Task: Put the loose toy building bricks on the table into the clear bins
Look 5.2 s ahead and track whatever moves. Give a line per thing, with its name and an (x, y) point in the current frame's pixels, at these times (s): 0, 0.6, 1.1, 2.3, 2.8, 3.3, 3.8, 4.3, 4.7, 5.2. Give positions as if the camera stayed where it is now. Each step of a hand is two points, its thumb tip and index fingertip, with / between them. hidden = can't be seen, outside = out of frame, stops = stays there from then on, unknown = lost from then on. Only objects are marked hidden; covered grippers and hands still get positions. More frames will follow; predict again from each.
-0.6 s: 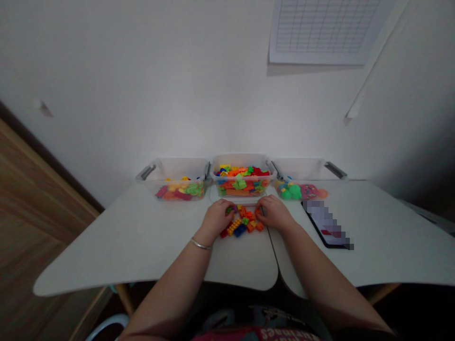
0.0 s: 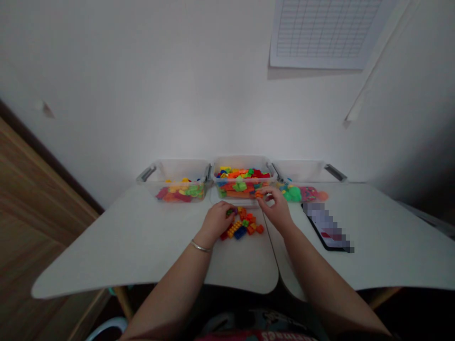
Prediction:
small orange brick: (259, 195) (248, 173) hidden hidden hidden hidden hidden hidden hidden hidden
orange brick: hidden hidden hidden hidden hidden hidden (257, 212) (259, 213) (261, 180) (249, 170)
right hand: (258, 198)/(259, 195) (247, 172)/(247, 169) (255, 182)/(252, 179) (254, 210)/(249, 209) (257, 212)/(251, 210) (258, 215)/(253, 210) (258, 214)/(253, 209) (258, 216)/(255, 211) (261, 184)/(262, 178) (249, 170)/(252, 170)

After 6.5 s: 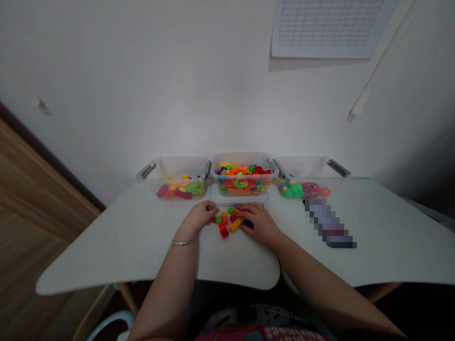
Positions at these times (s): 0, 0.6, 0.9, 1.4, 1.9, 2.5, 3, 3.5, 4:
blue brick: (247, 224) (252, 220) (251, 221) (250, 221) (250, 218) (255, 166) (247, 159) (242, 164) (242, 164)
left hand: (218, 209)/(216, 213) (220, 206)/(224, 202) stops
right hand: (242, 225)/(236, 216) (254, 224)/(252, 217) (252, 222)/(248, 219) (251, 227)/(249, 221) (255, 219)/(247, 214) (257, 171)/(254, 164) (250, 163)/(248, 158) (250, 162)/(249, 153) (246, 206)/(241, 202)

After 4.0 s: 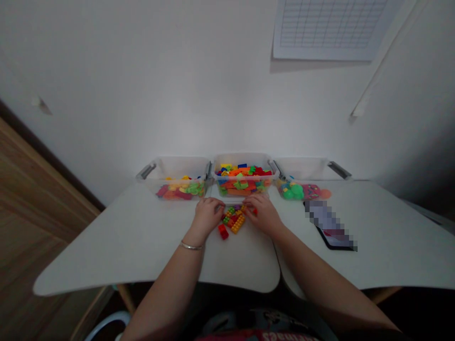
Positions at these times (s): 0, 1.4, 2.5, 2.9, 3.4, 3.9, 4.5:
small yellow-orange brick: (245, 208) (246, 210) (256, 165) hidden hidden hidden hidden
long yellow brick: (238, 224) (238, 224) (238, 224) (238, 224) (237, 226) (237, 227) (251, 169)
right hand: (246, 208)/(241, 204) (249, 213)/(248, 210) (255, 165)/(256, 165) (248, 184)/(245, 183) (243, 228)/(240, 221) (248, 227)/(243, 224) (256, 178)/(260, 173)

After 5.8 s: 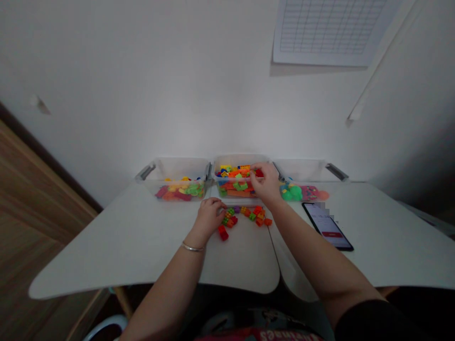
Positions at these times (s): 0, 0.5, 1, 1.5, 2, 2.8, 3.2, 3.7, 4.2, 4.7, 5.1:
purple brick: (237, 209) (238, 211) (239, 212) (239, 212) (261, 176) (262, 166) hidden hidden hidden hidden hidden
light green brick: (231, 212) (231, 212) (231, 212) (231, 212) (231, 212) (231, 212) (231, 212) (232, 213) (239, 214) (242, 212) (264, 164)
left hand: (224, 210)/(226, 208) (223, 210)/(226, 207) (222, 210)/(226, 207) (223, 210)/(226, 206) (223, 210)/(226, 206) (223, 210)/(226, 206) (215, 204)/(218, 202) stops
right hand: (252, 173)/(249, 172) (240, 214)/(236, 212) (241, 215)/(239, 215) (241, 217)/(239, 216) (259, 179)/(257, 174) (262, 165)/(258, 162) (244, 202)/(238, 200) (240, 223)/(230, 213) (243, 218)/(235, 212) (243, 215)/(236, 208) (263, 170)/(263, 162)

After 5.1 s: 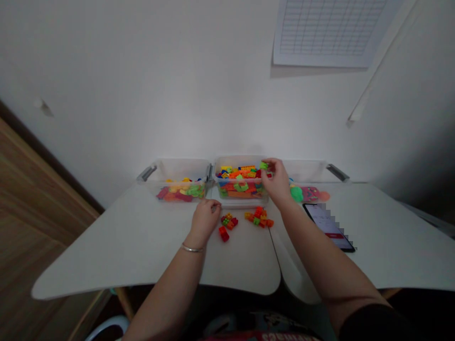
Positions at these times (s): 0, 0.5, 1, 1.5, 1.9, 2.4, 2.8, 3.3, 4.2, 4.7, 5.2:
dark red brick: (235, 222) (235, 222) (235, 222) (234, 222) (239, 221) (243, 214) (254, 167) (244, 168) hidden hidden hidden
small yellow brick: (229, 217) (229, 217) (229, 217) (229, 217) (229, 217) (229, 214) hidden hidden (229, 209) (229, 199) (232, 168)
left hand: (218, 206)/(220, 206) (219, 205)/(221, 206) (219, 206)/(222, 207) (215, 207)/(220, 206) (222, 212)/(225, 211) (228, 215)/(229, 211) (230, 217)/(231, 212) (231, 217)/(233, 214) (228, 212)/(230, 208) (226, 199)/(226, 195) (227, 171)/(226, 167)
right hand: (264, 172)/(263, 164) (261, 166)/(257, 165) (255, 185)/(249, 179) (234, 228)/(229, 220) (240, 222)/(235, 217) (243, 217)/(239, 210) (251, 172)/(250, 163) (243, 166)/(242, 162) (248, 211)/(243, 205) (251, 215)/(246, 210) (252, 213)/(246, 211)

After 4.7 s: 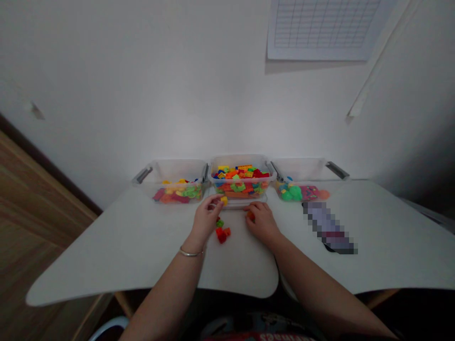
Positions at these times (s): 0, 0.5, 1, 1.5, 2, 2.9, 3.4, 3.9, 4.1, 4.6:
small yellow brick: (224, 201) (227, 169) (224, 167) hidden hidden hidden hidden hidden hidden hidden
small magenta brick: (218, 220) (218, 220) (218, 220) (218, 220) (218, 221) (220, 177) (222, 170) hidden hidden hidden
red and orange brick: (221, 236) (221, 236) (221, 236) (221, 236) (221, 236) (221, 236) (221, 236) (221, 236) (221, 236) (223, 225)
left hand: (222, 200)/(222, 196) (222, 172)/(222, 168) (222, 167)/(223, 163) (213, 203)/(214, 189) (214, 224)/(224, 220) (220, 181)/(221, 176) (225, 171)/(226, 163) (220, 192)/(219, 186) (225, 226)/(222, 214) (226, 231)/(226, 224)

